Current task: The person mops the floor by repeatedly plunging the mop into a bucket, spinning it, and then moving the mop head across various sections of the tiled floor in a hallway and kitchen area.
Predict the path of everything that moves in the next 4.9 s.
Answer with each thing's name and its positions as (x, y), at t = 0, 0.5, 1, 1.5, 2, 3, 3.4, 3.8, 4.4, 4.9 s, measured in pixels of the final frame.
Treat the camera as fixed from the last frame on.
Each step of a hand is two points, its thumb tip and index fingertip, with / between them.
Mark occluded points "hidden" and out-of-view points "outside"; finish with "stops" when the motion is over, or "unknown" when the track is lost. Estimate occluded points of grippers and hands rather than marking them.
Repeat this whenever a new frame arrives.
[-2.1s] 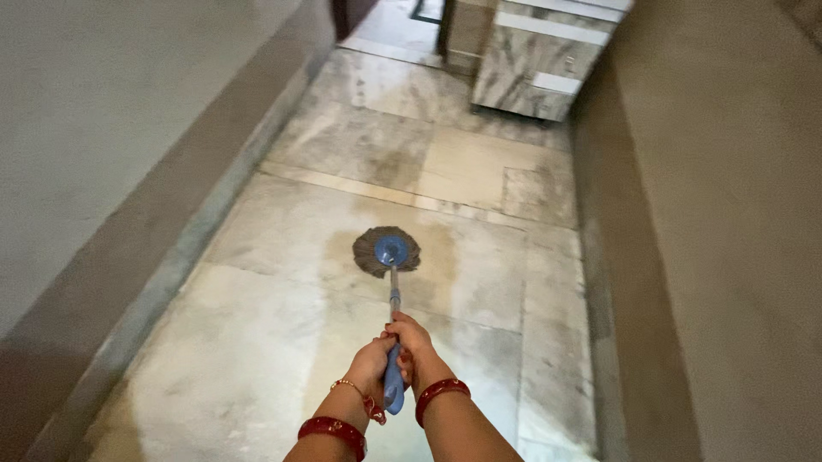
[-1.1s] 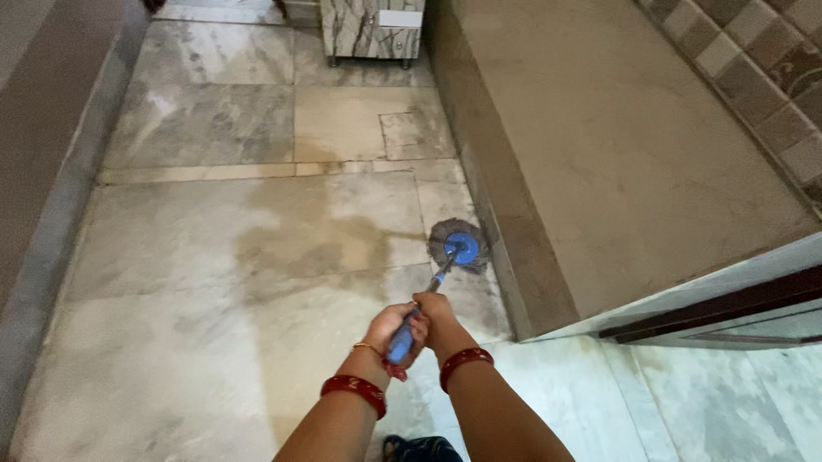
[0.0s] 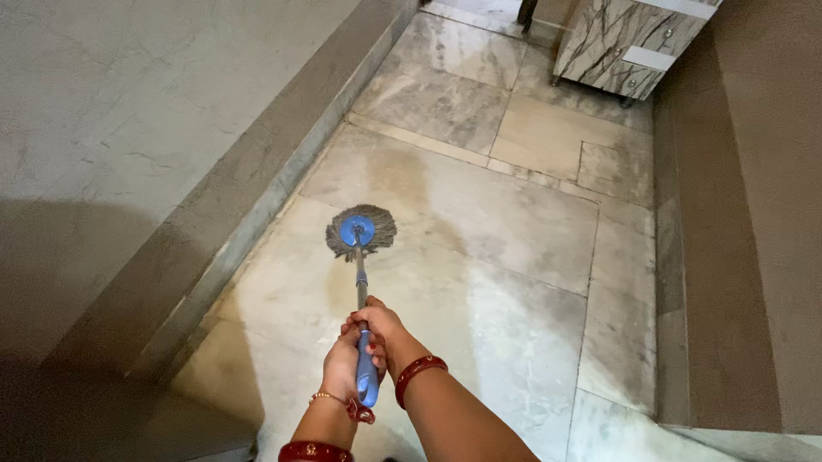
blue spin mop with grey head: (361, 278) (445, 291) (619, 358) (682, 403) (540, 369) (332, 383) (496, 424) outside outside outside
left hand: (355, 326)/(363, 325) (443, 326)/(449, 338) (603, 396)/(607, 415) (659, 436)/(666, 454) (513, 414)/(521, 430) (341, 445)/(343, 450) outside outside outside outside
right hand: (355, 313)/(366, 294) (440, 317)/(436, 302) (592, 382)/(585, 363) (652, 416)/(639, 422) (518, 398)/(513, 395) (337, 425)/(333, 402) outside/(485, 435) outside outside outside

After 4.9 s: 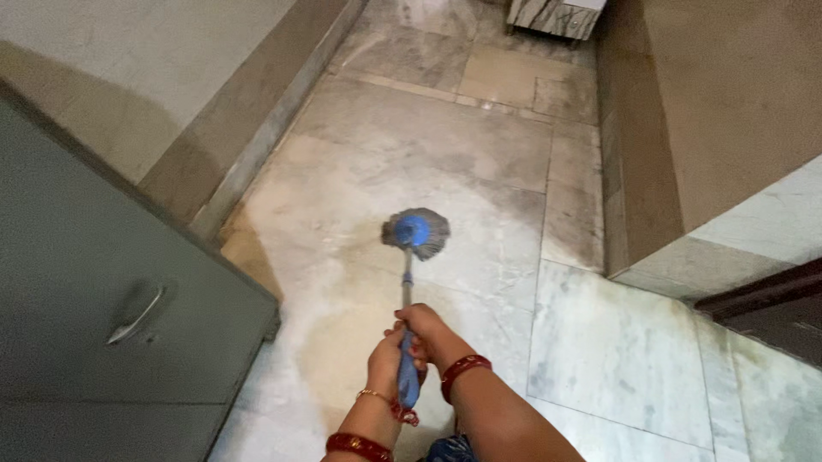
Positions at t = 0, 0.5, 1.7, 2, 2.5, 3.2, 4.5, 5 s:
blue spin mop with grey head: (407, 278) (360, 302) (769, 409) (790, 399) (784, 361) outside (578, 357) outside
left hand: (404, 329)/(408, 329) (371, 350)/(383, 360) (766, 460)/outside (774, 436)/(780, 454) (762, 378)/(767, 393) outside (560, 411)/(568, 431) outside
right hand: (399, 311)/(399, 326) (364, 335)/(359, 318) (737, 437)/(726, 417) (751, 420)/(745, 407) (736, 373)/(730, 376) outside (551, 387)/(555, 366) outside

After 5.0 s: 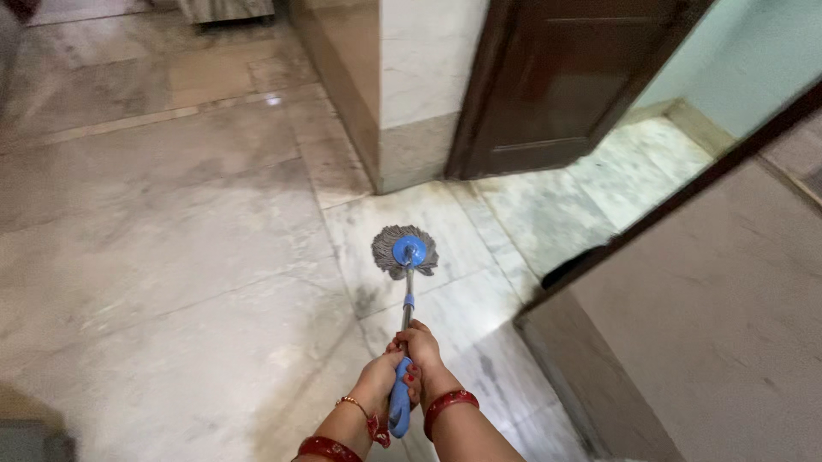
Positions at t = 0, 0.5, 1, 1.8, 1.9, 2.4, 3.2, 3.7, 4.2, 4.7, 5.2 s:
blue spin mop with grey head: (408, 300) (498, 347) (377, 353) outside outside outside (345, 458) outside outside outside outside
left hand: (403, 350)/(407, 359) (479, 385)/(481, 411) (363, 408)/(369, 430) outside outside outside outside outside outside outside outside
right hand: (403, 334)/(411, 320) (482, 375)/(474, 381) (361, 395)/(374, 379) outside outside outside outside outside outside outside outside

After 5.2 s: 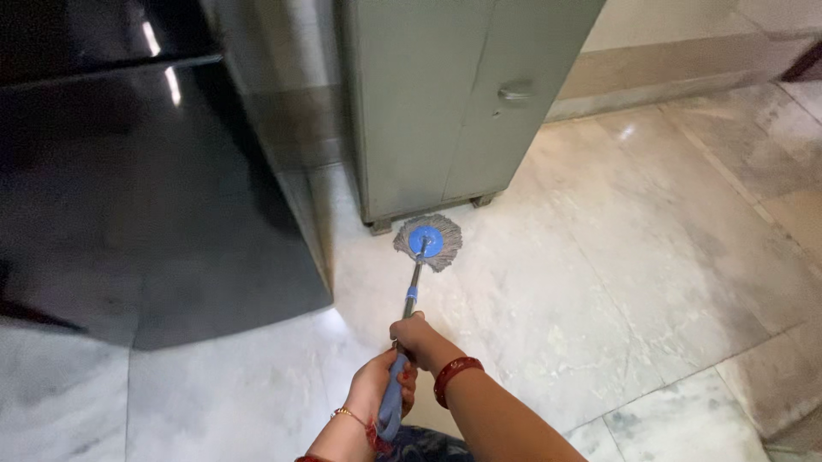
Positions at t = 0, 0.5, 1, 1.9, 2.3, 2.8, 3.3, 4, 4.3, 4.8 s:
blue spin mop with grey head: (412, 293) (366, 394) (366, 320) (351, 199) (363, 252) (382, 376) (446, 344) (636, 302) (647, 306) (539, 352)
left hand: (397, 350)/(408, 365) outside (384, 373)/(401, 382) (375, 236)/(384, 238) (390, 310)/(394, 302) (401, 457)/(414, 445) (472, 422)/(470, 408) (633, 358)/(645, 375) (635, 354)/(646, 368) (523, 407)/(540, 421)
right hand: (392, 331)/(409, 323) (365, 451)/(377, 424) (376, 366)/(380, 343) (362, 233)/(367, 231) (378, 296)/(379, 279) (395, 445)/(398, 409) (452, 391)/(448, 365) (621, 336)/(616, 325) (622, 333)/(618, 331) (507, 377)/(507, 375)

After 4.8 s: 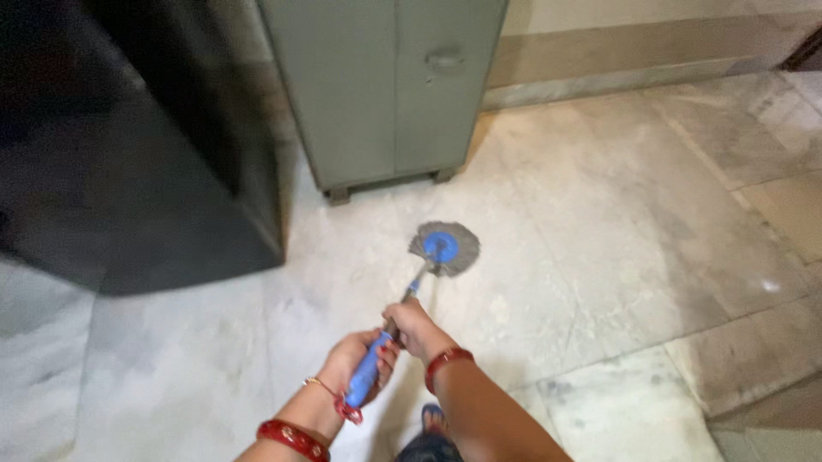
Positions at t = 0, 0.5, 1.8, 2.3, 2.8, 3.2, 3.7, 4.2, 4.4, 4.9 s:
blue spin mop with grey head: (414, 286) (331, 317) (652, 452) (567, 413) (477, 331) (527, 430) outside outside outside (350, 393)
left hand: (383, 330)/(392, 340) (302, 354)/(307, 360) outside (522, 427)/(516, 447) (417, 352)/(417, 362) (469, 455)/outside outside outside outside (280, 423)/(270, 437)
right hand: (387, 311)/(390, 311) (311, 323)/(308, 332) (606, 453)/(609, 440) (533, 410)/(527, 413) (442, 334)/(446, 336) (486, 427)/(504, 426) outside outside outside (318, 403)/(329, 400)

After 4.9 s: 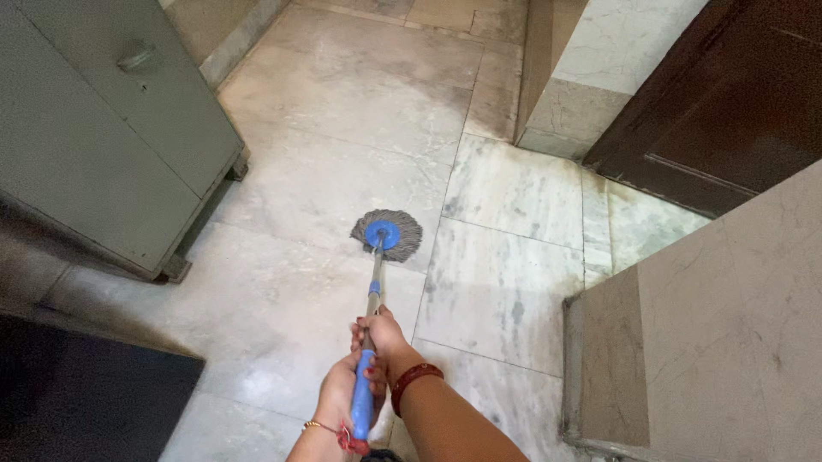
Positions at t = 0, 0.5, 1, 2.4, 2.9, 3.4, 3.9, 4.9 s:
blue spin mop with grey head: (374, 287) (467, 337) (556, 398) (360, 421) (185, 408) outside outside outside
left hand: (361, 350)/(368, 357) (454, 401)/(463, 412) outside outside outside outside outside outside
right hand: (365, 322)/(367, 317) (447, 361)/(457, 344) (532, 423)/(532, 412) (323, 453)/(339, 446) outside/(177, 456) outside outside outside

